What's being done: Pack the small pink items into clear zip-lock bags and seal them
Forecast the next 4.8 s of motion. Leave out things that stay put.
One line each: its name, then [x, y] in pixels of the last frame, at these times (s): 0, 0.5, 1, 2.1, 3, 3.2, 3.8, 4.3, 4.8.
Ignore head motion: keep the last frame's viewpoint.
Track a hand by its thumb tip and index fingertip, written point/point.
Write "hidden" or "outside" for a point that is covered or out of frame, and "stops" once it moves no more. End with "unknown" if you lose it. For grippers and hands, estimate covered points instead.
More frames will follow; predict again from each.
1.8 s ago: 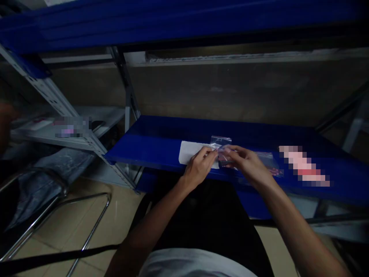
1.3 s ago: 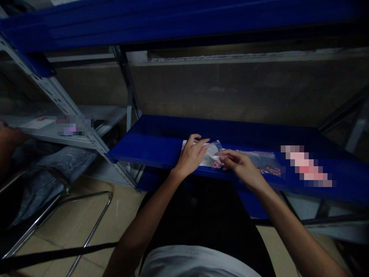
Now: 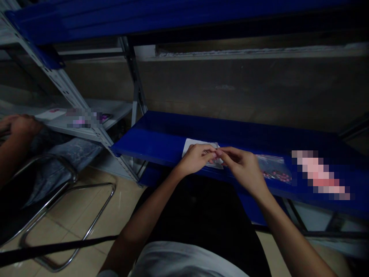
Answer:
small clear zip-lock bag: [216, 155] [216, 153] [218, 155] [210, 149] [203, 135] [197, 136] stops
bunch of small pink items: [218, 163] [218, 160] hidden hidden [196, 138] [189, 141] [192, 144] stops
left hand: [217, 156]/[220, 158] [218, 150]/[219, 155] [217, 150]/[216, 155] [200, 145]/[212, 143] [185, 132]/[187, 129] [190, 141]/[191, 137] [190, 143]/[191, 142] stops
right hand: [217, 151]/[214, 153] [219, 148]/[216, 152] [220, 152]/[219, 156] [219, 145]/[221, 141] [210, 133]/[211, 135] [204, 132]/[202, 136] [198, 137]/[196, 137] [199, 138]/[198, 134] [199, 143]/[199, 141]

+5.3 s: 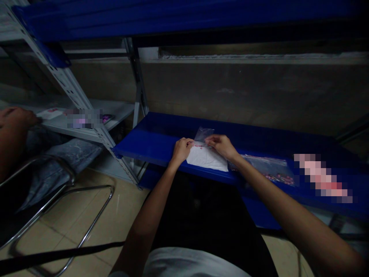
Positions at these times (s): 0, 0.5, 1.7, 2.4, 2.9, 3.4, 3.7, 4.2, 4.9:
small clear zip-lock bag: [204, 136] [210, 133] [196, 128] [198, 135] stops
small clear zip-lock bag: hidden hidden hidden hidden hidden [264, 166] [271, 168] [252, 157] [235, 154]
bunch of small pink items: hidden hidden hidden hidden hidden hidden [267, 175] [248, 171] [235, 166]
left hand: [192, 144]/[195, 142] [192, 142]/[194, 143] [198, 133]/[191, 120] [194, 137]/[197, 134] [191, 136]/[195, 133] [266, 177]/[263, 168] [262, 171]/[257, 175] [248, 153]/[250, 150] [231, 146]/[231, 145]
right hand: [205, 142]/[205, 141] [212, 140]/[210, 138] [200, 132]/[203, 129] [200, 139]/[200, 134] [203, 138]/[199, 135] [266, 158]/[263, 157] [283, 163]/[287, 164] [258, 153]/[264, 151] [238, 158]/[237, 149]

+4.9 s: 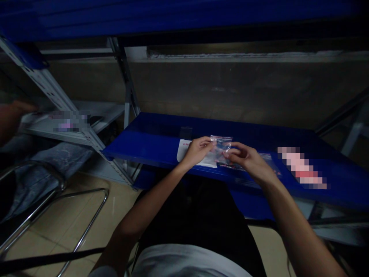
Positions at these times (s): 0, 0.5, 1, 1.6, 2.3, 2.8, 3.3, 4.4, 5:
small clear zip-lock bag: [220, 151] [215, 153] [214, 154] [221, 155] [218, 155] [219, 155] [219, 155] [215, 148] [208, 140]
bunch of small pink items: [221, 163] [209, 163] [212, 164] hidden hidden hidden hidden hidden [198, 143]
left hand: [217, 143]/[217, 143] [215, 143]/[217, 139] [212, 148]/[213, 149] [221, 152]/[222, 152] [220, 158]/[218, 158] [213, 152]/[213, 154] [214, 151]/[221, 154] [206, 146]/[212, 141] [201, 137]/[201, 131]
right hand: [223, 155]/[223, 147] [221, 152]/[221, 156] [218, 153]/[218, 156] [219, 149]/[219, 153] [217, 152]/[215, 156] [220, 152]/[222, 160] [220, 150]/[221, 158] [216, 151]/[219, 150] [210, 141]/[214, 141]

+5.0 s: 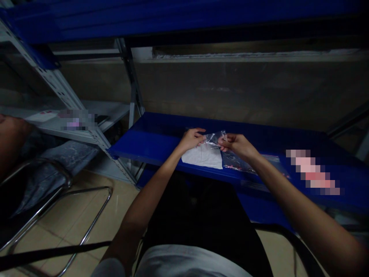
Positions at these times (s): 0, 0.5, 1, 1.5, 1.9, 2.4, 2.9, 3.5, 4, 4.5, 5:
small clear zip-lock bag: [214, 140] [210, 140] [209, 141] [211, 142] [212, 139] [215, 130] [212, 132] [205, 130] [200, 134] [203, 136] [204, 134]
left hand: [206, 137]/[206, 131] [202, 144]/[204, 145] [201, 145]/[202, 146] [202, 145]/[203, 146] [200, 141]/[201, 138] [205, 138]/[204, 138] [202, 134]/[206, 132] [203, 133]/[202, 125] [196, 136]/[197, 133] [197, 132]/[200, 130] [280, 173]/[272, 166]
right hand: [216, 142]/[219, 142] [216, 138]/[213, 141] [211, 140]/[209, 139] [212, 148]/[212, 147] [213, 144]/[214, 144] [209, 136]/[211, 137] [219, 130]/[219, 126] [209, 130]/[207, 131] [207, 137]/[204, 135] [217, 141]/[215, 137] [279, 165]/[282, 163]

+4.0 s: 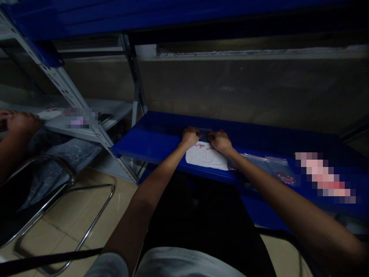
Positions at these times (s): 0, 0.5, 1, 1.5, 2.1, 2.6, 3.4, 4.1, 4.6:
small clear zip-lock bag: hidden hidden [288, 171] [291, 172] [260, 152] [223, 153] [233, 155] [229, 156] [221, 157]
bunch of small pink items: hidden hidden hidden hidden [263, 161] [225, 163] [230, 165] [234, 167] [226, 167]
left hand: [200, 136]/[200, 133] [201, 132]/[204, 130] [289, 177]/[281, 169] [289, 174]/[283, 175] [265, 146]/[251, 132] [222, 145]/[222, 145] [232, 157]/[230, 156] [232, 160]/[227, 158] [219, 158]/[220, 159]
right hand: [211, 137]/[208, 136] [222, 141]/[220, 137] [288, 168]/[291, 167] [291, 166]/[294, 167] [274, 152]/[273, 144] [227, 151]/[228, 148] [229, 149]/[228, 151] [227, 153]/[225, 155] [220, 154]/[219, 157]

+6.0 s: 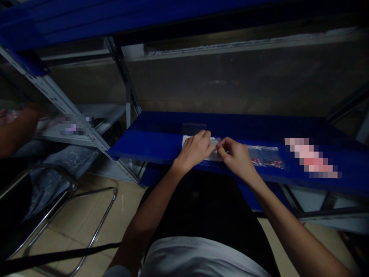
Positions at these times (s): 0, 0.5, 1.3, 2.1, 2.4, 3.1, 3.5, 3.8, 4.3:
small clear zip-lock bag: [214, 149] [216, 149] [205, 143] [194, 136] [192, 136] [194, 135] [195, 134] [199, 131] [198, 134]
bunch of small pink items: hidden hidden [194, 142] [187, 141] [187, 141] [190, 142] stops
left hand: [210, 142]/[210, 143] [214, 144]/[219, 145] [201, 139]/[205, 134] [187, 142]/[188, 138] [187, 142]/[188, 140] [185, 141]/[188, 141] [186, 140]/[189, 139] [187, 139]/[189, 137] [188, 139]/[190, 139]
right hand: [217, 146]/[218, 150] [215, 146]/[217, 153] [208, 147]/[211, 145] [201, 133]/[197, 137] [199, 134]/[195, 136] [200, 140]/[198, 136] [199, 137]/[199, 138] [200, 134]/[202, 135] [200, 137]/[201, 138]

